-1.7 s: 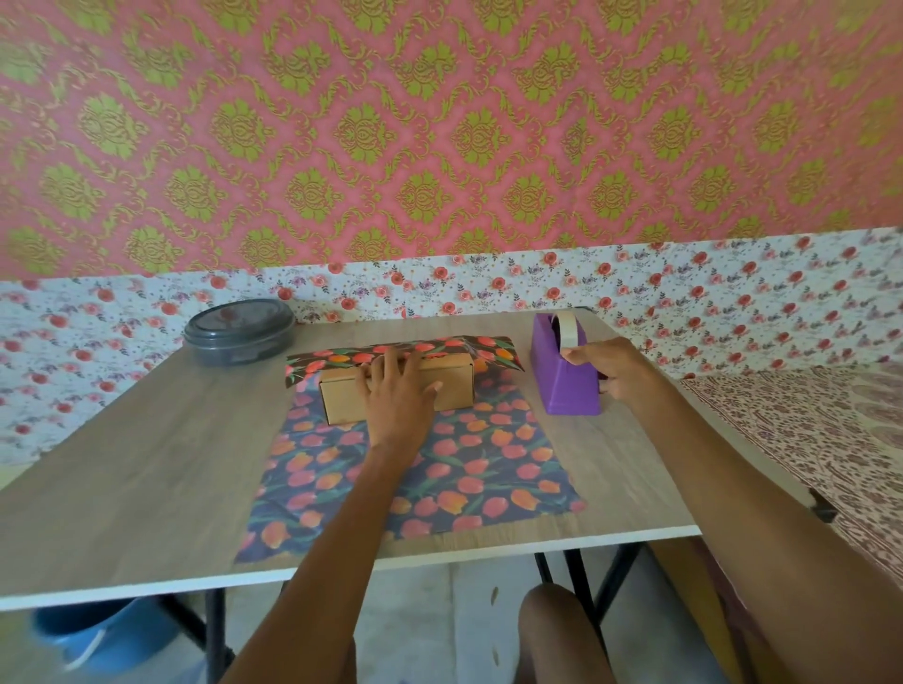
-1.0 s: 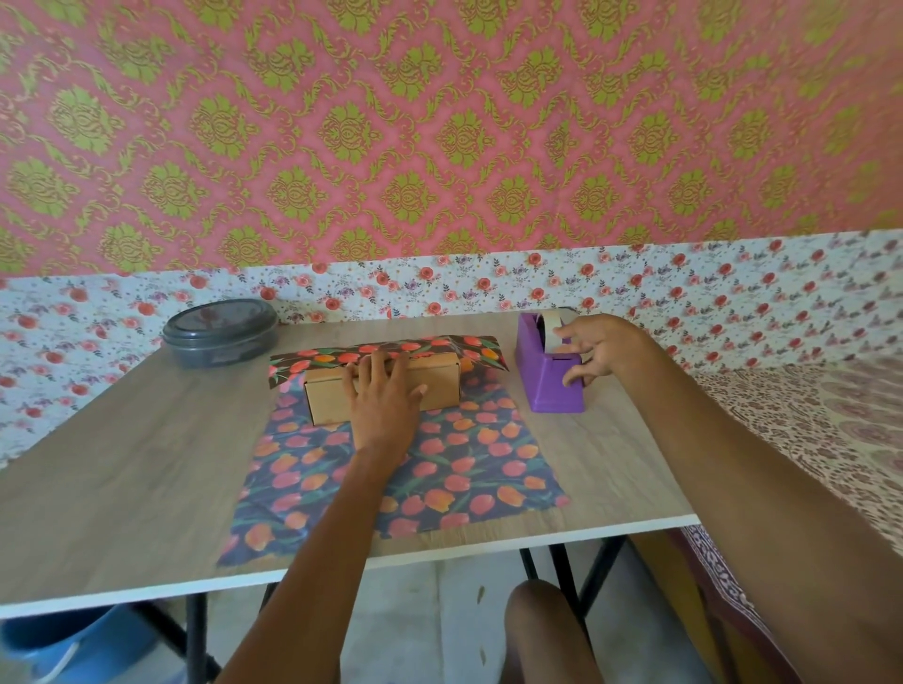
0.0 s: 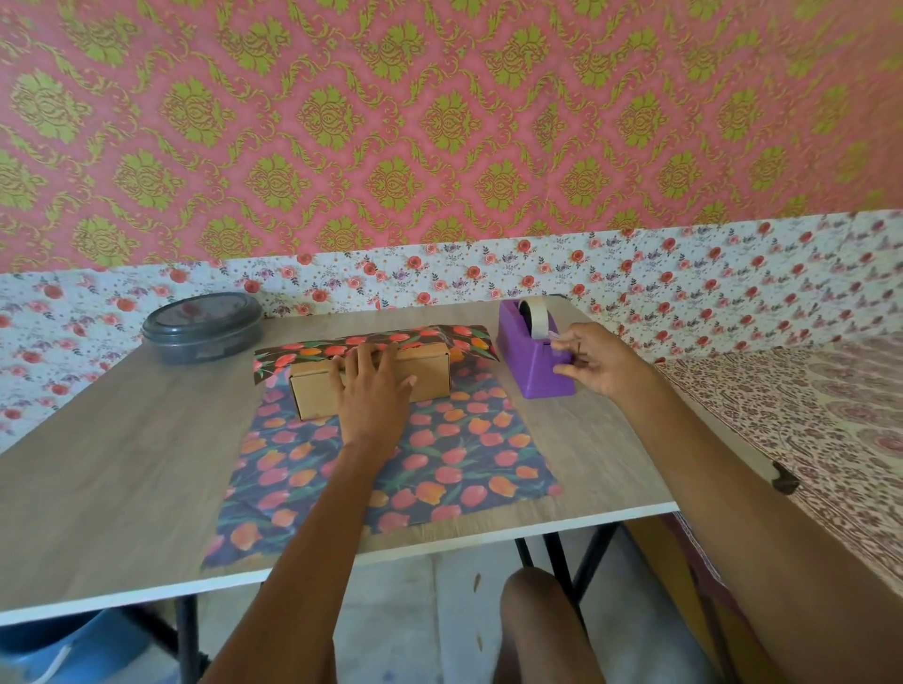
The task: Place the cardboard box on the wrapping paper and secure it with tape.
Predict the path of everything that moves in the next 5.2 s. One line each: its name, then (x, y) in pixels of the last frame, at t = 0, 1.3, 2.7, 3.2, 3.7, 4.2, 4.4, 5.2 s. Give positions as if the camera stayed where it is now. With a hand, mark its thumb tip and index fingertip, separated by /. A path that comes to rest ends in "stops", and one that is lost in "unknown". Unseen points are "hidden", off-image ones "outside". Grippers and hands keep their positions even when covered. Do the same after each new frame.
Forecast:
strip of clear tape: hidden (456, 331) (442, 315) (443, 316) (416, 305) (381, 335) (381, 335) (396, 336)
left hand: (410, 378)/(389, 349) (403, 373)/(358, 299) (304, 369)/(269, 357) (339, 363)/(332, 335) (368, 371)/(368, 336) (359, 387)/(344, 320) (358, 388)/(343, 322) (365, 381)/(371, 352)
right hand: (557, 343)/(556, 341) (459, 339)/(451, 325) (408, 344)/(443, 317) (409, 345)/(443, 318) (433, 324)/(418, 307) (383, 333)/(416, 313) (385, 339)/(412, 318) (403, 339)/(415, 316)

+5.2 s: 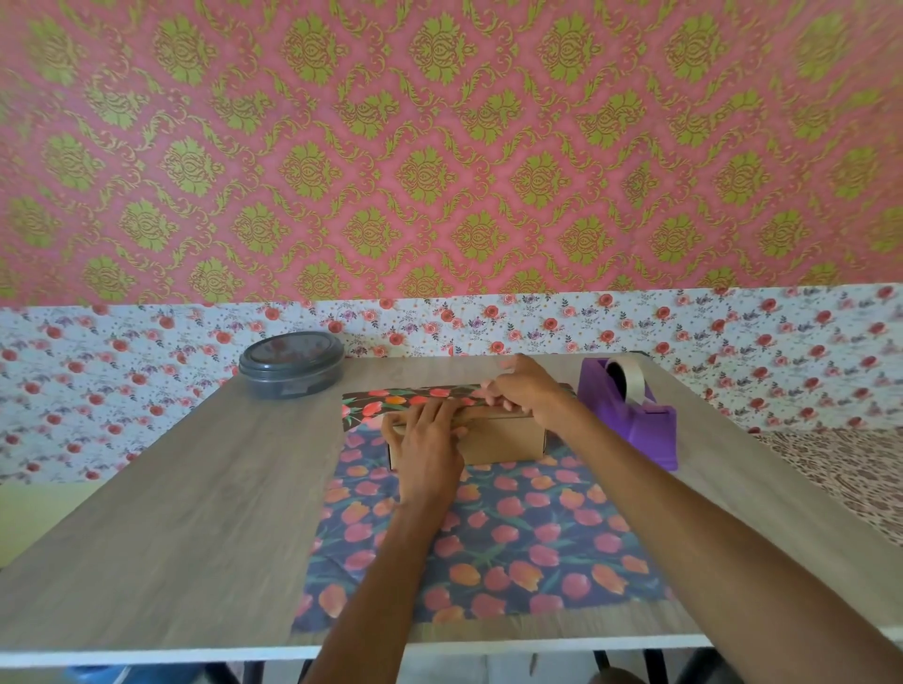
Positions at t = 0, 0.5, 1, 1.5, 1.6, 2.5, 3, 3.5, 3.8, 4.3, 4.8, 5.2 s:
strip of clear tape: (483, 391) (491, 382) (499, 382) (525, 393) (527, 390) (523, 391) hidden hidden hidden hidden hidden hidden
left hand: (450, 437)/(458, 407) (447, 439)/(466, 403) (447, 434)/(465, 403) (450, 432)/(466, 402) (450, 435)/(466, 404) (451, 432)/(468, 407) (450, 433)/(460, 409) (441, 451)/(466, 420) (445, 456)/(467, 423) (480, 429)/(485, 396) (478, 431)/(480, 404) (471, 441)/(477, 406)
right hand: (491, 396)/(502, 371) (484, 391)/(489, 363) (491, 400)/(491, 365) (531, 392)/(548, 368) (533, 383)/(552, 361) (533, 386)/(545, 383) (517, 393)/(521, 377) (494, 426)/(499, 394) (555, 409)/(542, 411) (665, 409)/(668, 417) (636, 415)/(636, 409) (651, 411)/(648, 403)

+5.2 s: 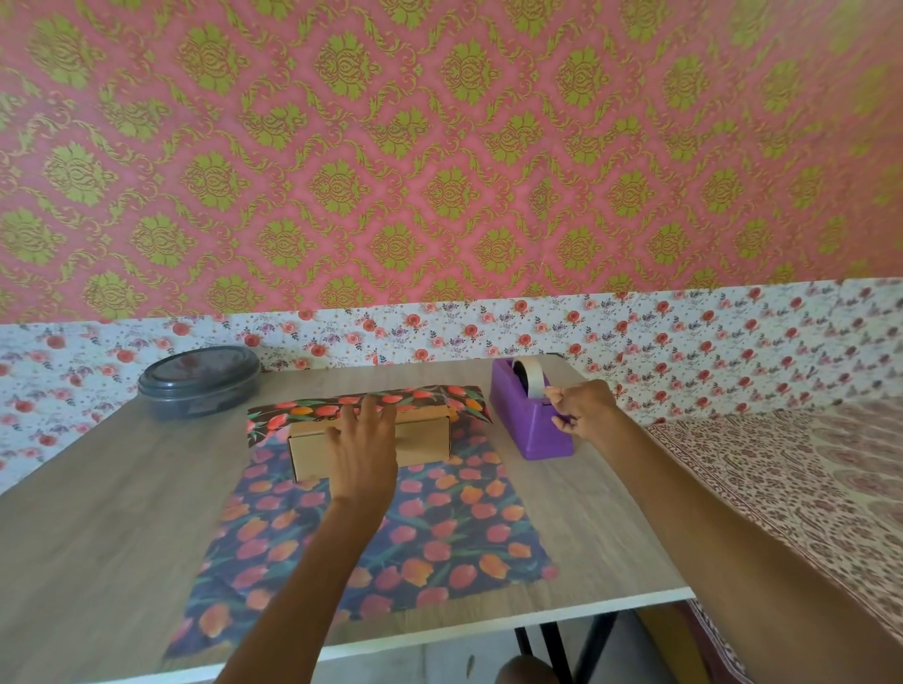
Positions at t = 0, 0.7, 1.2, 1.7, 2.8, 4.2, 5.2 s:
strip of clear tape: hidden hidden hidden (553, 404) (413, 390) (333, 394) (337, 404)
left hand: (376, 447)/(382, 412) (376, 446)/(384, 410) (375, 447)/(382, 416) (371, 452)/(381, 422) (359, 452)/(361, 415) (333, 435)/(279, 392) (333, 439)/(294, 395)
right hand: (547, 407)/(544, 400) (548, 390)/(549, 389) (547, 410)/(545, 404) (552, 411)/(553, 417) (414, 391)/(423, 371) (332, 415)/(337, 412) (345, 407)/(365, 401)

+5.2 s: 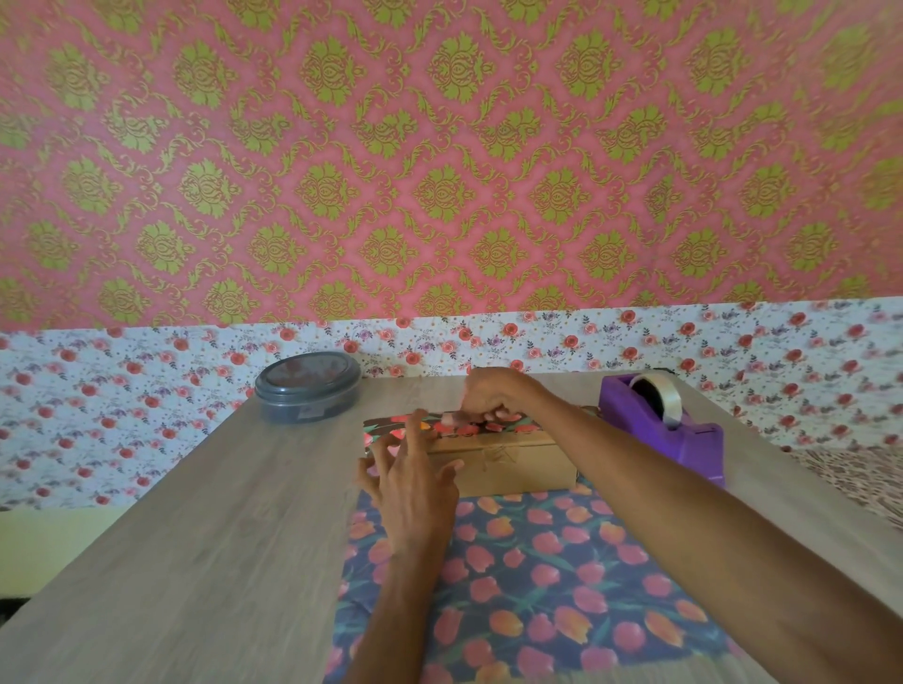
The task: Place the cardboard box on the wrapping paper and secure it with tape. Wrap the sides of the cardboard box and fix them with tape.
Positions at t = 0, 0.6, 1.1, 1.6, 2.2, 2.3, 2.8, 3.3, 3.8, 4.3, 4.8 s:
brown cardboard box: (487, 465) (486, 465) (484, 466) (487, 465) (489, 465) (490, 464) (489, 463) (495, 464) (498, 472) (496, 500) (506, 511)
left hand: (458, 460)/(420, 411) (451, 458)/(405, 406) (449, 463)/(419, 407) (444, 463)/(455, 427) (439, 494)/(465, 431) (439, 484)/(467, 424) (442, 513)/(467, 446) (442, 515)/(470, 455) (448, 521)/(469, 471) (469, 490)/(477, 430) (481, 531)/(474, 426)
right hand: (460, 424)/(485, 420) (452, 430)/(469, 412) (457, 433)/(471, 409) (494, 453)/(485, 431) (521, 473)/(498, 414) (522, 481)/(503, 414) (530, 510)/(511, 439) (533, 512)/(525, 457) (516, 469)/(506, 395) (520, 524)/(521, 439) (541, 511)/(530, 424)

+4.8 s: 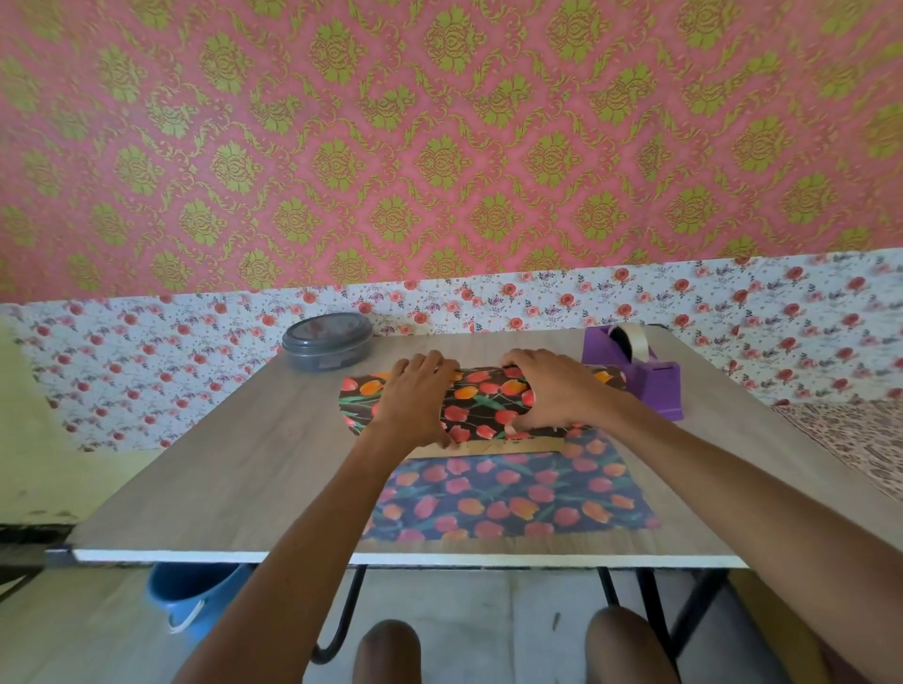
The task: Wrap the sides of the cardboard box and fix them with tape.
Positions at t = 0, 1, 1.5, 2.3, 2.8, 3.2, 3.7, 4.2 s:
brown cardboard box: (480, 429) (484, 454) (491, 460) (475, 411) (474, 423) (480, 433) (486, 427) (485, 441)
tulip-print wrapping paper: (488, 451) (486, 469) (491, 466) (475, 411) (474, 425) (480, 433) (487, 427) (488, 441)
left hand: (459, 444)/(455, 362) (472, 469)/(461, 409) (455, 494)/(459, 409) (447, 448)/(442, 367) (442, 452)/(435, 381) (450, 462)/(443, 389) (457, 462)/(447, 390) (460, 452)/(458, 396)
right hand: (506, 427)/(503, 360) (519, 485)/(515, 414) (529, 483)/(503, 402) (500, 454)/(505, 374) (503, 433)/(502, 374) (520, 463)/(511, 385) (511, 464)/(517, 390) (497, 410)/(497, 399)

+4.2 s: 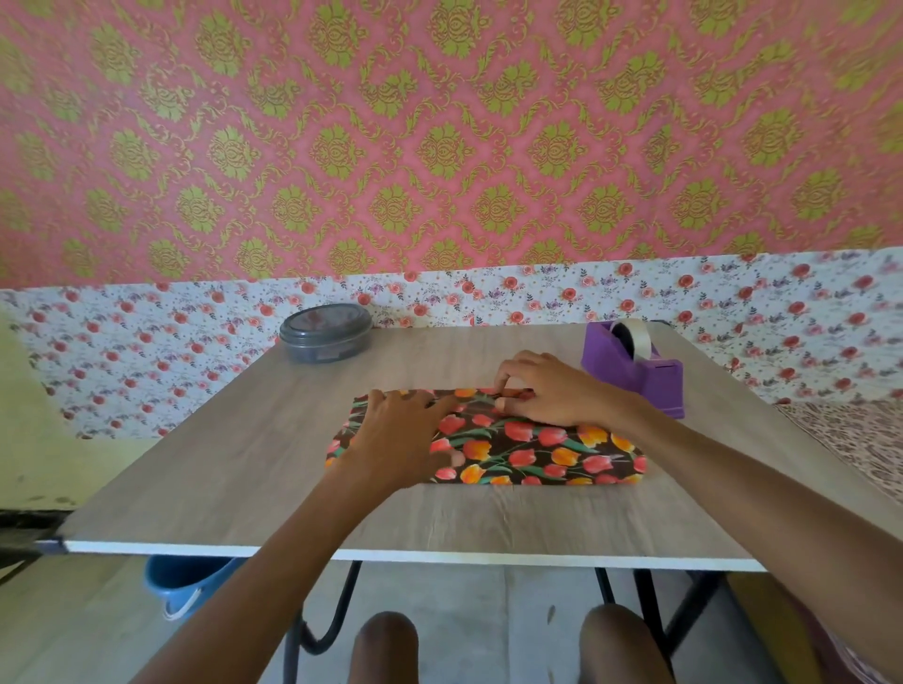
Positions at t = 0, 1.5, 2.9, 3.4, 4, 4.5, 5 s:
brown cardboard box: (483, 437) (462, 424) (507, 411) (502, 412) (467, 406) stops
tulip-print wrapping paper: (485, 437) (462, 424) (507, 411) (502, 412) (467, 406) stops
left hand: (458, 448)/(456, 392) (474, 402)/(490, 394) (513, 394)/(513, 356) (524, 402)/(512, 371) (488, 395)/(480, 370) stops
right hand: (496, 406)/(496, 395) (494, 444)/(496, 389) (518, 422)/(532, 363) (642, 366)/(675, 364) (655, 390)/(677, 391) (653, 380)/(673, 383) (671, 369)/(657, 378)

